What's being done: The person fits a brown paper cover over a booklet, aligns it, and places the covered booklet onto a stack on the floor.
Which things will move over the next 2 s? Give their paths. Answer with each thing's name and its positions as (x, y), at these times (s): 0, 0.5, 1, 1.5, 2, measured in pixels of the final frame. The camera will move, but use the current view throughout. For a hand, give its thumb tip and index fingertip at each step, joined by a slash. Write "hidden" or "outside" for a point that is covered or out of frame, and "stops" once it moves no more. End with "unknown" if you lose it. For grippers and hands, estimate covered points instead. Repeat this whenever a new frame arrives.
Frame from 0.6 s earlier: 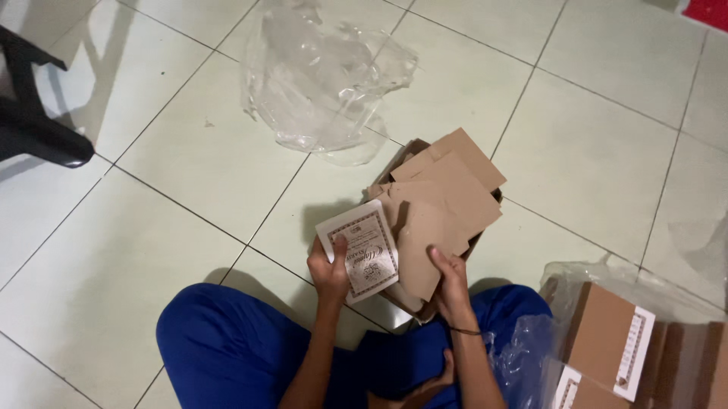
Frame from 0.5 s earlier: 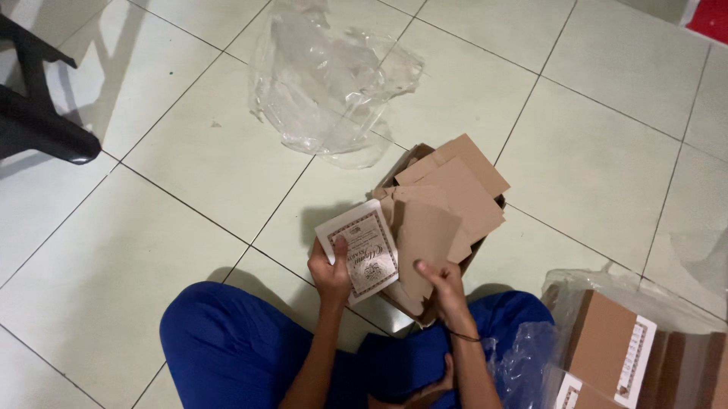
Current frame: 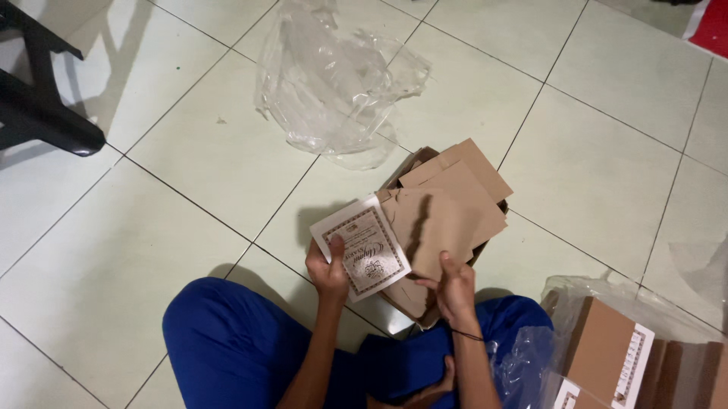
white booklet with ornate print and brown backing: (361, 248) (356, 246) (417, 276) (391, 268) (383, 258)
brown paper cover sheet: (442, 236) (429, 250) hidden hidden hidden
left hand: (335, 243)/(332, 229) (340, 253)/(331, 239) (394, 301)/(419, 286) (384, 248)/(377, 239) (372, 248)/(368, 259)
right hand: (446, 259)/(436, 264) (449, 263)/(450, 270) (449, 269)/(426, 261) (410, 294)/(407, 279) (378, 292)/(410, 253)

